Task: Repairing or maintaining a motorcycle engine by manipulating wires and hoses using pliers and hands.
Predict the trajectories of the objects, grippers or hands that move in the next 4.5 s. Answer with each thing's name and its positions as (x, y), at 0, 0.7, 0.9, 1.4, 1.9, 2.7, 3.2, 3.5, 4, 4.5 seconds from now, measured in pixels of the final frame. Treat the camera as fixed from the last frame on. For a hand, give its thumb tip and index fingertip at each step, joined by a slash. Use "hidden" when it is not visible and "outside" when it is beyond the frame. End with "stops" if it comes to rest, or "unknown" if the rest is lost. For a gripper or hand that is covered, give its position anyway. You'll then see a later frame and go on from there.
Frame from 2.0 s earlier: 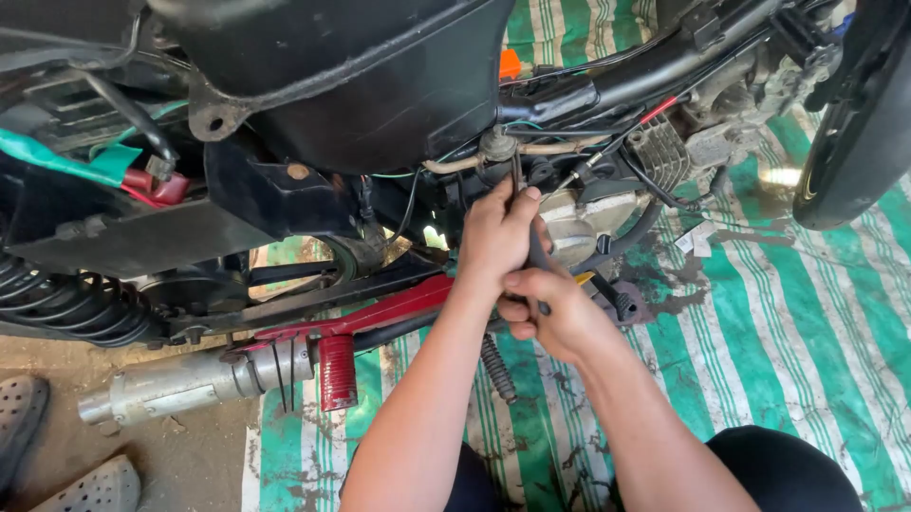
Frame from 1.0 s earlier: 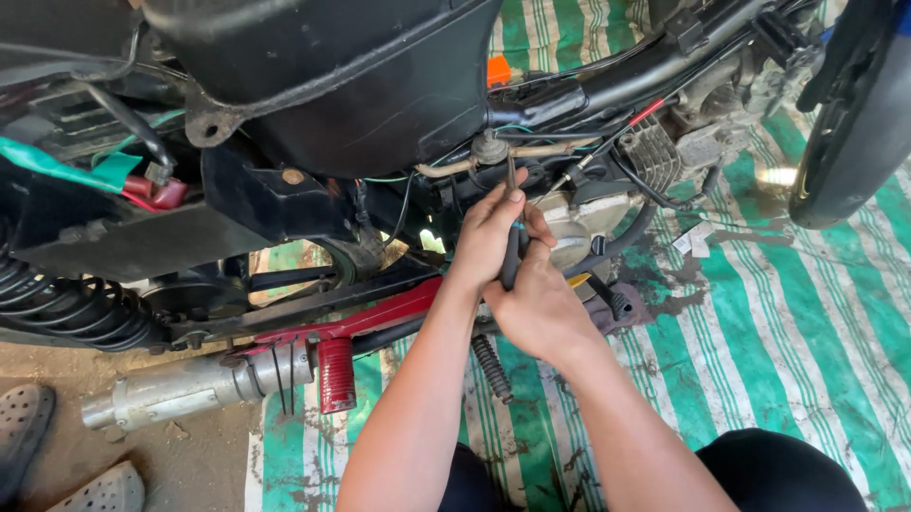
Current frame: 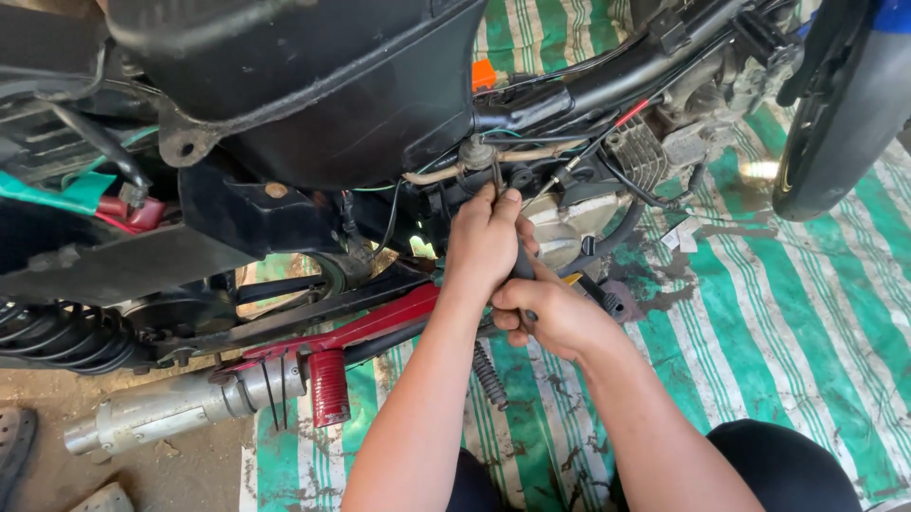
needle-nose pliers with dark grey handles: (512, 242) (500, 247) (507, 253) (512, 244) (505, 254) (514, 244) (533, 243) (556, 245) (576, 255) (536, 230)
left hand: (513, 195)/(511, 186) (512, 194)/(514, 188) (511, 193)/(499, 191) (511, 193)/(517, 183) (510, 198)/(505, 191) (517, 188)/(503, 186) (534, 192)/(554, 202) (540, 187)/(551, 193) (452, 214)/(462, 219) (513, 170)/(522, 160)
right hand: (499, 298)/(487, 270) (477, 283)/(481, 266) (476, 289)/(464, 258) (496, 291)/(499, 267) (477, 297)/(471, 280) (491, 289)/(480, 268) (508, 292)/(507, 275) (553, 304)/(543, 283) (577, 323)/(567, 294) (527, 289)/(520, 246)

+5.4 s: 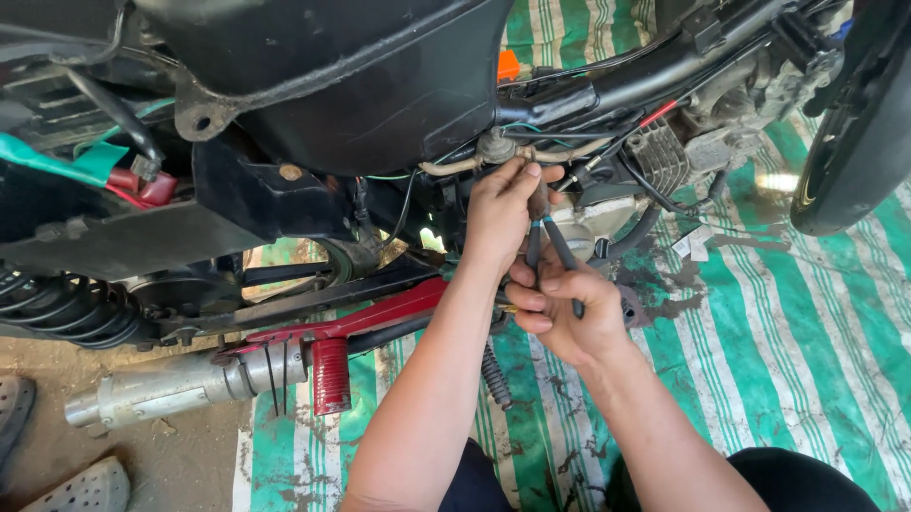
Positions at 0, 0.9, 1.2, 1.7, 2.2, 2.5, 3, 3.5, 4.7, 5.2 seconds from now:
needle-nose pliers with dark grey handles: (542, 229) (431, 262) (455, 268) (493, 249) (497, 249) (491, 237) (504, 241) (511, 239) (511, 228) (526, 227)
combination pliers with green handles: (468, 278) (468, 278) (506, 264) (571, 241) (567, 227) (562, 221) (561, 221) (556, 217) (570, 218) (570, 215)
left hand: (538, 163)/(555, 165) (446, 267)/(453, 251) (470, 283)/(476, 258) (504, 265)/(517, 238) (514, 269)/(496, 232) (518, 252)/(511, 244) (520, 266)/(520, 265) (531, 272)/(529, 269) (520, 255)/(525, 246) (551, 248)/(547, 253)
right hand: (551, 288)/(534, 256) (488, 307)/(486, 261) (480, 289)/(487, 270) (569, 259)/(565, 267) (560, 236)/(548, 237) (544, 233)/(541, 237) (535, 233)/(535, 245) (524, 228)/(554, 212) (550, 247)/(543, 232) (559, 249)/(548, 228)

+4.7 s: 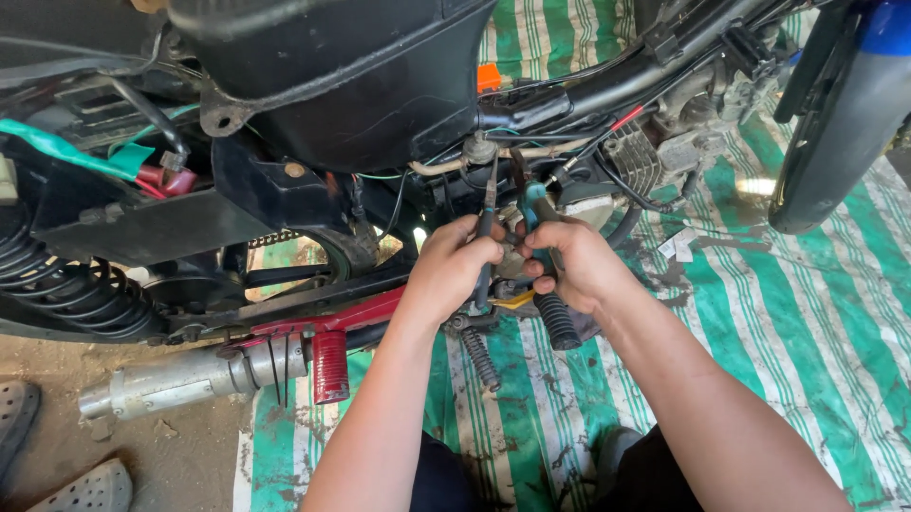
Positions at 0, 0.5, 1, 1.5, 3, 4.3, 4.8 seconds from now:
needle-nose pliers with dark grey handles: (487, 222) (500, 220) (487, 223) (487, 222) (493, 220) (467, 213) (483, 212)
left hand: (495, 246)/(501, 240) (522, 238)/(521, 245) (498, 248)/(502, 250) (497, 250)/(497, 254) (511, 245)/(499, 206) (468, 236)/(488, 204) (496, 234)/(501, 214)
right hand: (524, 240)/(518, 226) (532, 241)/(524, 223) (535, 244)/(516, 220) (536, 243)/(522, 213) (535, 242)/(527, 209) (515, 245)/(509, 235) (526, 243)/(550, 222)

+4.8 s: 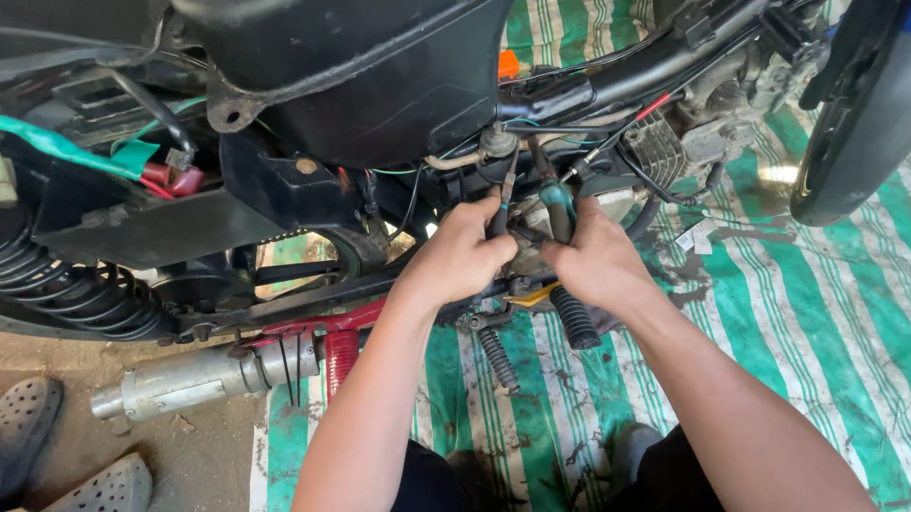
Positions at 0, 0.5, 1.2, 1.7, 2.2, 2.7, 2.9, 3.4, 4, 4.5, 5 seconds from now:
needle-nose pliers with dark grey handles: (501, 213) (501, 208) (490, 281) (472, 270) (468, 257) (463, 252) (462, 253) (453, 251) (457, 251) (481, 248) (435, 276)
combination pliers with green handles: (555, 201) (556, 195) (631, 205) (609, 191) (604, 159) (610, 157) (605, 165) (604, 165) (602, 173) (592, 181) (601, 169)
left hand: (514, 237)/(519, 216) (510, 242)/(507, 198) (485, 297)/(484, 257) (464, 309)/(461, 268) (452, 313)/(459, 258) (431, 290)/(460, 251) (429, 289)/(457, 250) (436, 290)/(455, 248) (463, 254)/(451, 234) (500, 256)/(493, 237) (527, 175)/(524, 160)
right hand: (544, 245)/(569, 222) (580, 231)/(546, 220) (650, 258)/(635, 255) (671, 211)/(628, 208) (677, 157)/(654, 171) (677, 189)/(657, 189) (665, 200)/(654, 183) (674, 189)/(626, 184) (647, 205)/(638, 178) (653, 207)/(631, 206) (665, 171)/(655, 176)

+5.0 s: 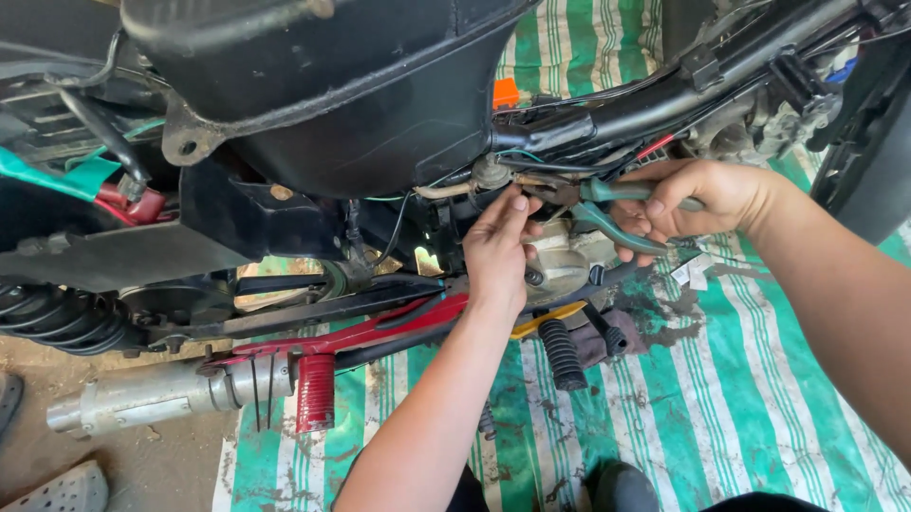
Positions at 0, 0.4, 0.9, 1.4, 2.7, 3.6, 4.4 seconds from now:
combination pliers with green handles: (595, 201) (592, 198) (591, 207) (592, 207) (483, 305) (511, 271) (512, 270)
left hand: (521, 201)/(519, 186) (510, 186)/(519, 190) (510, 188)/(520, 192) (513, 187)/(525, 192) (480, 241)/(481, 249) (503, 183)/(513, 194) (502, 185)/(510, 194)
right hand: (658, 207)/(648, 211) (655, 200)/(648, 209) (642, 245)/(632, 220) (645, 229)/(636, 229) (536, 200)/(551, 178) (539, 182)/(542, 178) (546, 190)/(547, 184)

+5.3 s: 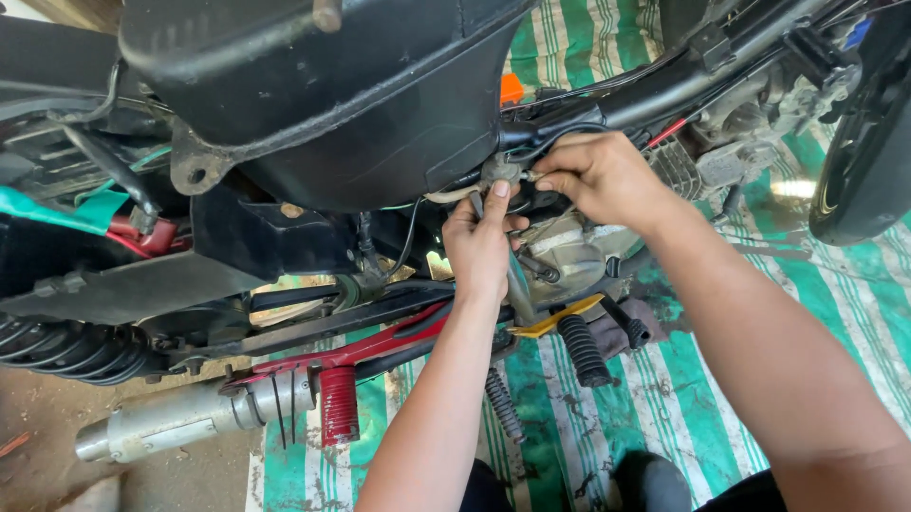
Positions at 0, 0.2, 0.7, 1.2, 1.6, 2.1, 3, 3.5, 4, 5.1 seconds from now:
combination pliers with green handles: (512, 269) (511, 269) (507, 270) (506, 272) (505, 272) (492, 293) (469, 298) (529, 349) (461, 311) (443, 326)
beige fuel hose: (539, 176) (539, 177) (536, 177) (548, 181) (558, 181) (581, 193) (555, 189) stops
left hand: (501, 184)/(512, 190) (502, 184)/(512, 193) (497, 185)/(509, 194) (493, 185)/(507, 196) (495, 183)/(508, 195) (494, 228)/(498, 223) (460, 254)/(461, 216) (498, 260)/(485, 260) (443, 314)/(438, 302) (412, 319)/(407, 301)
right hand: (537, 181)/(537, 177) (543, 187)/(539, 181) (534, 187)/(531, 172) (549, 185)/(551, 184) (559, 193)/(553, 178) (578, 198)/(570, 190) (599, 204)/(583, 181) (538, 382)/(527, 291) (474, 324)/(445, 279) (581, 312)/(574, 257)

